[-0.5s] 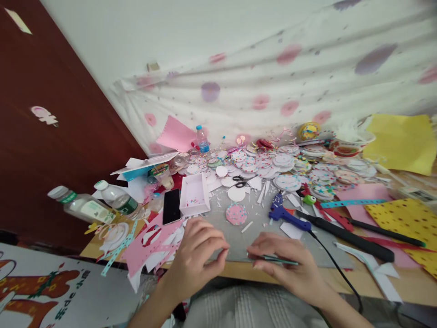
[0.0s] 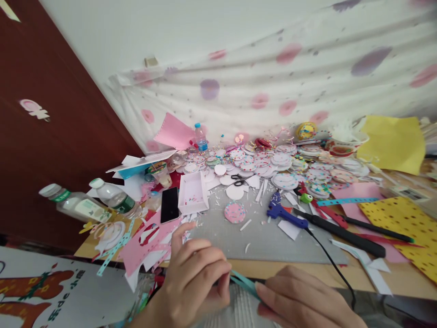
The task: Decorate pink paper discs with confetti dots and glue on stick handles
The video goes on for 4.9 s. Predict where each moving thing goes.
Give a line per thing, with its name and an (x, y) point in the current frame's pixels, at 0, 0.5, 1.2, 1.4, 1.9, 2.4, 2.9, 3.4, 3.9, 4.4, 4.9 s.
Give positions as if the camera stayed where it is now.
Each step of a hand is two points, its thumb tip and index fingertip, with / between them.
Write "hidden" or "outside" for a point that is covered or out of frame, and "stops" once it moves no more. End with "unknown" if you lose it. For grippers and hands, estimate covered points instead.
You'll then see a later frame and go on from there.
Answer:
teal tweezers: (244, 283) (276, 241) (261, 189) (255, 185) (242, 178) (233, 173) (230, 181) (226, 191) (257, 184) (269, 182) (255, 175)
white confetti box: (193, 192) (193, 192) (193, 192) (193, 192) (193, 192) (193, 192) (193, 192) (193, 192) (193, 189) (188, 190) (167, 199)
stack of plain white paper discs: (235, 191) (235, 191) (235, 191) (235, 191) (233, 192) (200, 188) (188, 208) (212, 198) (241, 194) (249, 190) (244, 183)
left hand: (221, 266)/(236, 269) (202, 223)/(206, 223) (168, 203)/(165, 213) (169, 202)/(166, 191) (229, 184)/(226, 181) (202, 175)/(200, 176) (185, 193)/(183, 194) (207, 187)/(207, 185) (203, 191)/(200, 184) (184, 203)/(190, 201) (158, 218)/(167, 216)
right hand: (266, 311)/(251, 285) (265, 246)/(259, 235) (260, 190)/(254, 186) (254, 197)/(246, 193) (241, 193)/(238, 191) (233, 186)/(230, 183) (229, 174)/(228, 175) (220, 202)/(218, 203) (245, 190)/(247, 186) (256, 186)/(253, 187) (245, 180)/(242, 175)

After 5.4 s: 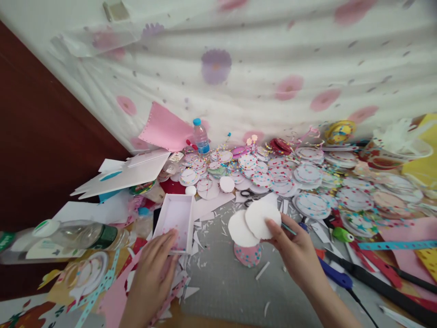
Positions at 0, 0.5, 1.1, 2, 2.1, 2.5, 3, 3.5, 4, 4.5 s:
teal tweezers: (288, 229) (280, 244) (274, 239) (299, 224) (290, 220) (276, 198) (233, 173) (243, 167) (253, 160) (249, 167)
stack of plain white paper discs: (255, 223) (245, 240) (243, 240) (271, 224) (265, 225) (263, 232) stops
left hand: (176, 258)/(179, 235) (227, 234)/(231, 221) (232, 240)/(239, 232) (207, 178)/(212, 172) (208, 179)/(213, 172) (229, 187)/(231, 186) (224, 193)/(221, 185) (219, 203)/(221, 200) (213, 204)/(216, 203) (202, 193)/(203, 190)
right hand: (267, 222)/(261, 211) (261, 255)/(247, 242) (254, 258)/(245, 240) (281, 237)/(276, 227) (274, 235)/(270, 227) (259, 218)/(256, 204) (236, 186)/(234, 187) (231, 193)/(230, 187) (250, 173)/(246, 169) (241, 182)/(235, 174)

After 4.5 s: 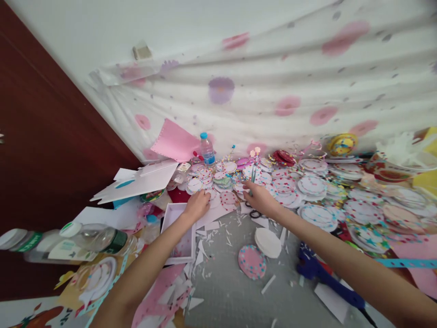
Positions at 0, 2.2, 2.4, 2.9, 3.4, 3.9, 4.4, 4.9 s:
teal tweezers: (253, 178) (278, 270) (270, 276) stops
pale green paper disc: (223, 182) (243, 188) (268, 235) (275, 318) (267, 314) (261, 311) (247, 303) (249, 309)
white disc with red dots: (220, 176) (234, 182) (253, 220) (258, 296) (245, 292) (247, 279) (239, 266) (236, 267)
left hand: (208, 202)/(209, 199) (226, 191)/(225, 189) (242, 234)/(244, 233) (250, 310)/(246, 294) (238, 300)/(243, 295) (239, 295)/(240, 290) (234, 283)/(235, 279) (228, 279)/(232, 275)
right hand: (245, 192)/(240, 184) (290, 289)/(284, 266) (280, 284)/(283, 228) (271, 315)/(257, 272) unknown

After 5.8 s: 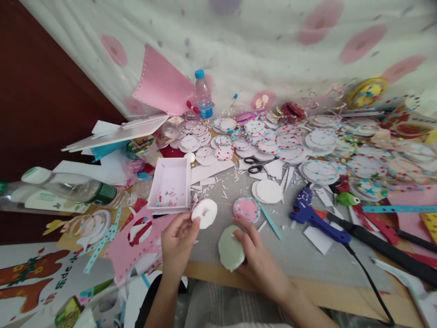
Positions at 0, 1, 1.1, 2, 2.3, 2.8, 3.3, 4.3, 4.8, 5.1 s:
pale green paper disc: (231, 248) (238, 258) stops
white disc with red dots: (204, 214) (244, 228) (246, 228) (240, 225) (237, 225) (235, 224) (233, 220) (235, 222) (237, 217) (244, 214)
left hand: (200, 218)/(197, 216) (243, 240)/(246, 237) (243, 240)/(248, 239) (239, 228)/(235, 211) (239, 232)/(230, 209) (239, 229)/(229, 207) (226, 222)/(222, 205) (224, 220)/(226, 210) (219, 212)/(228, 205) (231, 218)/(228, 204)
right hand: (233, 258)/(232, 238) (247, 232)/(249, 240) (248, 232)/(249, 241) (257, 236)/(246, 228) (254, 236)/(245, 229) (247, 236)/(239, 222) (252, 232)/(239, 224) (246, 224)/(248, 219) (250, 231)/(244, 219) (257, 223)/(249, 218)

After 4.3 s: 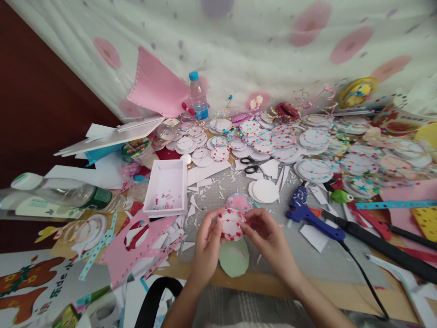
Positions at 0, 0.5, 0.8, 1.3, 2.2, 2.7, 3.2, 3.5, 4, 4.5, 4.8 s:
white disc with red dots: (231, 223) (233, 219) (241, 215) (249, 208) (248, 209) (254, 216) (253, 217) (254, 216) (252, 216) (253, 216) (265, 208)
left hand: (221, 221)/(222, 211) (215, 213)/(224, 207) (227, 220)/(224, 205) (253, 221)/(253, 228) (248, 220)/(245, 227) (248, 220)/(248, 230) (249, 222)/(246, 236) (243, 216)/(246, 231) (244, 215)/(247, 232) (246, 223)/(247, 237) (237, 229)/(245, 236)
right hand: (243, 225)/(245, 220) (246, 232)/(241, 220) (253, 223)/(245, 219) (262, 219)/(253, 215) (260, 222)/(252, 216) (258, 226)/(250, 214) (260, 227)/(249, 218) (258, 225)/(249, 211) (257, 226)/(247, 213) (261, 225)/(250, 224) (273, 210)/(266, 225)

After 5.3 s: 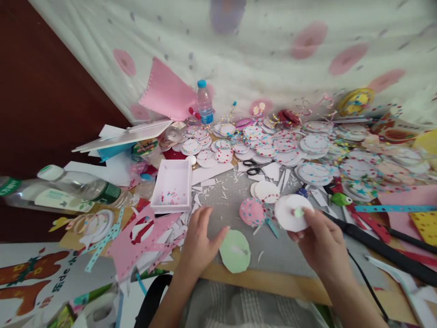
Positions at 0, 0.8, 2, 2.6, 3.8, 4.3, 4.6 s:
pink disc with confetti dots: (252, 211) (245, 216) (241, 194) (235, 188) stops
white disc with red dots: (294, 212) (271, 214) (261, 186) (271, 203) (220, 218) (216, 229) (224, 231)
long black-handled tool: (386, 250) (386, 250) (386, 250) (386, 250) (386, 250) (363, 236) hidden
left hand: (225, 230)/(218, 212) (256, 238)/(247, 203) (238, 202)/(243, 194) (239, 193)/(243, 170) (227, 229)/(218, 201) (225, 238)/(212, 211) (234, 244)/(223, 210)
right hand: (303, 210)/(295, 218) (274, 208)/(271, 211) (268, 181)/(258, 179) (280, 196)/(268, 192) unknown

